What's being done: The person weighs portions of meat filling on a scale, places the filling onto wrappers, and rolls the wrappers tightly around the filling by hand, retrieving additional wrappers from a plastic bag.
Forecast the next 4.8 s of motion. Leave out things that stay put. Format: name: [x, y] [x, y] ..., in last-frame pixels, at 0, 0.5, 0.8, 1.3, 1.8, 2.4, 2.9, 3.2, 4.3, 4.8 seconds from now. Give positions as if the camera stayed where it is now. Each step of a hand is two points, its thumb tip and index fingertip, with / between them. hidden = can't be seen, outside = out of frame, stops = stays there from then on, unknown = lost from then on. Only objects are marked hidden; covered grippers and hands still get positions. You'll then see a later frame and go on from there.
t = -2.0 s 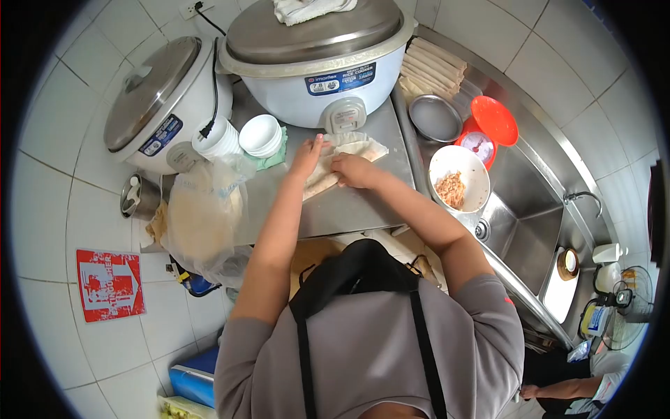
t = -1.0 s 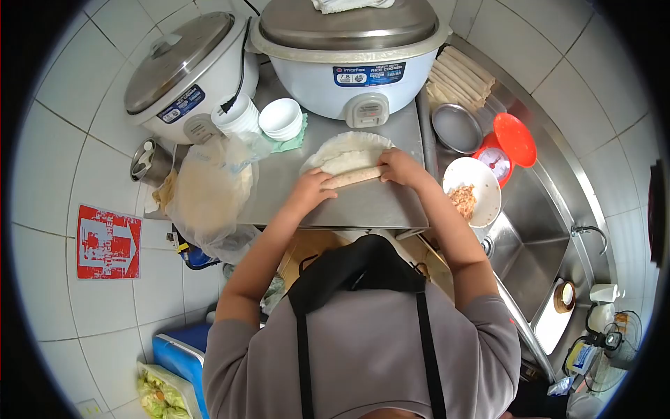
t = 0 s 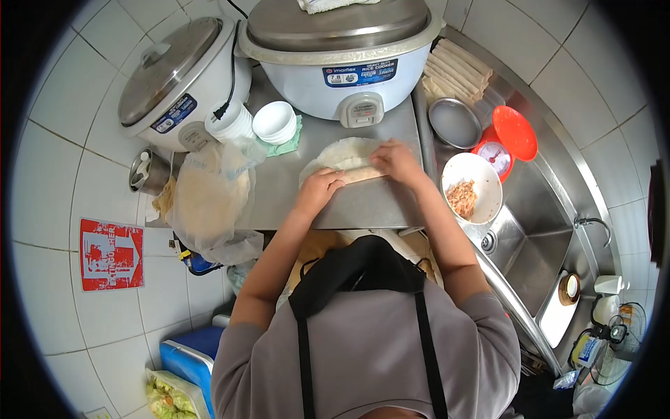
filled spring roll: [355, 174] [352, 164] [348, 164] [356, 162] [348, 165] [349, 166] [352, 165] [348, 166] [357, 163] [360, 186]
left hand: [343, 182]/[342, 173] [353, 173]/[351, 161] [333, 180]/[330, 165] [324, 180]/[319, 165] [323, 181]/[312, 161] [324, 181]/[316, 162] [323, 181]/[316, 165] [324, 182]/[314, 162] [347, 173]/[348, 160] [346, 197]/[349, 181]
right hand: [376, 166]/[371, 160] [362, 167]/[357, 160] [362, 160]/[362, 158] [447, 120]/[454, 133] [333, 156]/[349, 144] [352, 158]/[370, 148] [443, 124]/[460, 120] [359, 151]/[372, 151] [375, 163]/[375, 158] [396, 179]/[396, 174]

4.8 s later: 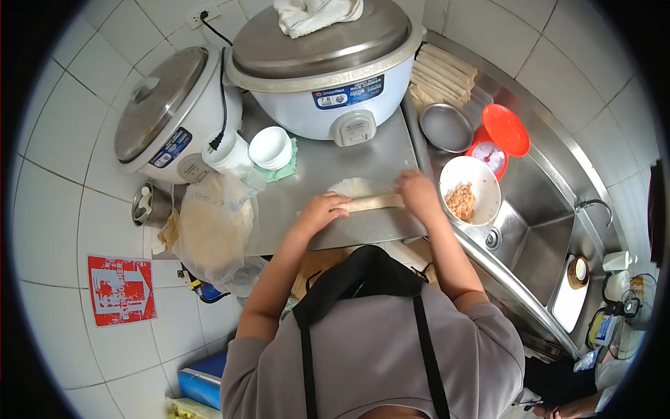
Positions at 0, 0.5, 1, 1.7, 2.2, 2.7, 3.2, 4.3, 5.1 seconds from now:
filled spring roll: [361, 203] [362, 204] [352, 202] [352, 186] [354, 174] [363, 141] [348, 185] [327, 203] [289, 184]
left hand: [349, 215]/[350, 199] [348, 217]/[348, 201] [349, 210]/[347, 196] [352, 196]/[350, 181] [362, 179]/[358, 162] [384, 130]/[378, 122] [381, 162]/[373, 167] [348, 178]/[336, 186] [300, 136]/[291, 142]
right hand: [395, 193]/[394, 187] [394, 205]/[387, 198] [361, 203]/[356, 198] [355, 183]/[355, 178] [373, 178]/[364, 160] [373, 156]/[371, 128] [362, 176]/[351, 153] [322, 167]/[324, 164] [287, 171]/[285, 154]

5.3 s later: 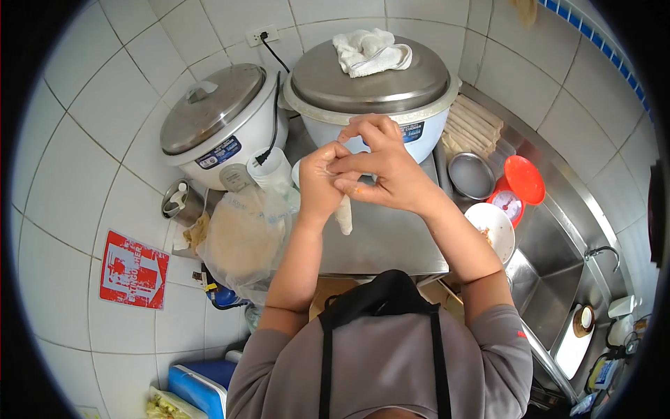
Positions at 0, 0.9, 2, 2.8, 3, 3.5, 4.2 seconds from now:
filled spring roll: [343, 204] [357, 206] [382, 207] [359, 229] [357, 226] [367, 218] [375, 218]
left hand: [356, 164]/[348, 167] [342, 199]/[371, 213] [408, 192]/[406, 194] [398, 212]/[394, 210] [388, 195]/[383, 192] [322, 197]/[336, 187] [369, 222]/[356, 200]
right hand: [342, 186]/[343, 168] [389, 184]/[383, 177] [394, 210]/[392, 191] [374, 203]/[370, 199] [364, 194]/[365, 180] [392, 232]/[391, 217] [377, 231]/[379, 213]

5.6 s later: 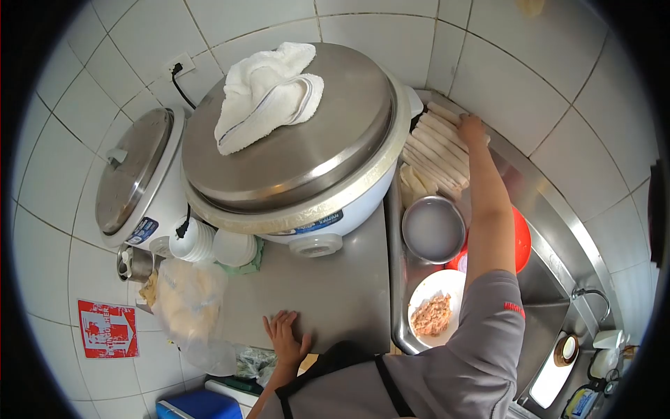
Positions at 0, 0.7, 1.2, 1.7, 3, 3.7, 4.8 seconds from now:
round spring roll wrapper: hidden hidden hidden [204, 303] [188, 308] [329, 310] [327, 300]
left hand: [308, 332]/[294, 315] [260, 340]/[251, 331] [184, 323]/[169, 315] [208, 333]/[201, 325] [155, 326]/[152, 321] [265, 289]/[264, 282] [276, 324]/[280, 321]
right hand: [461, 124]/[461, 117] [510, 228]/[496, 203] [250, 354]/[250, 344] [209, 307]/[197, 291] [154, 309]/[158, 301] [373, 279]/[372, 270] [430, 320]/[431, 305]

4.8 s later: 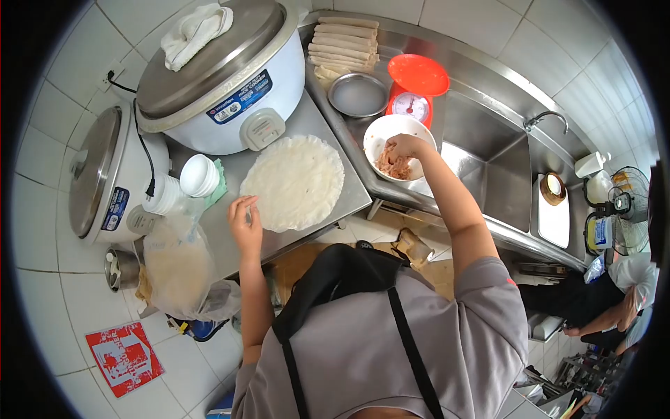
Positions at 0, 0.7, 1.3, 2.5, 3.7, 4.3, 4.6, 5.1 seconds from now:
portion of meat filling: [393, 155] [416, 78] stops
left hand: [253, 206]/[255, 199] [249, 222]/[248, 217] stops
right hand: [392, 163]/[387, 153] [413, 73]/[416, 65] [381, 150]/[391, 148] [415, 63]/[416, 64] [386, 170]/[379, 165] [422, 63]/[417, 61] [424, 63]/[418, 63] [413, 57]/[407, 55]

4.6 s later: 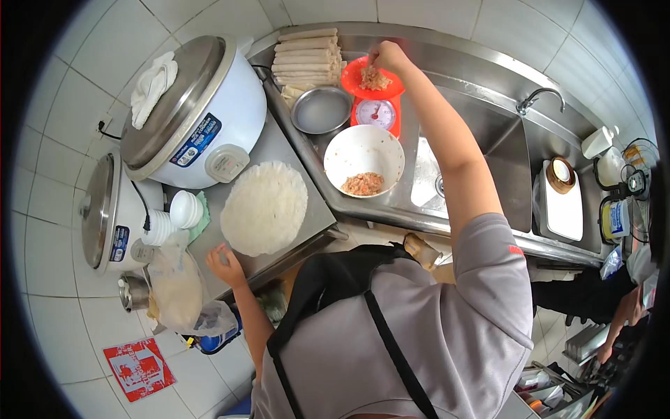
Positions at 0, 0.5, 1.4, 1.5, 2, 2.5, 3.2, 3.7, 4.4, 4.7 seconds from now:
portion of meat filling: [375, 79] [375, 79] [370, 89] [364, 87] [241, 198] [250, 216] [247, 217] [239, 225] [238, 227] [247, 215]
left hand: [225, 250]/[223, 248] [226, 249]/[224, 247] [225, 250]/[223, 247] [225, 251]/[223, 248] [222, 238]/[218, 233] [251, 217]/[248, 211] [254, 226]/[245, 210] [243, 230]/[237, 221] [239, 230]/[235, 223] [250, 220]/[246, 212]
right hand: [377, 63]/[371, 64] [363, 59]/[357, 58] [361, 95]/[361, 93] [359, 95]/[355, 93] [256, 201]/[234, 198] [256, 213]/[249, 208] [263, 217]/[255, 205] [252, 223]/[247, 213] [250, 224]/[250, 217] [255, 217]/[252, 207]

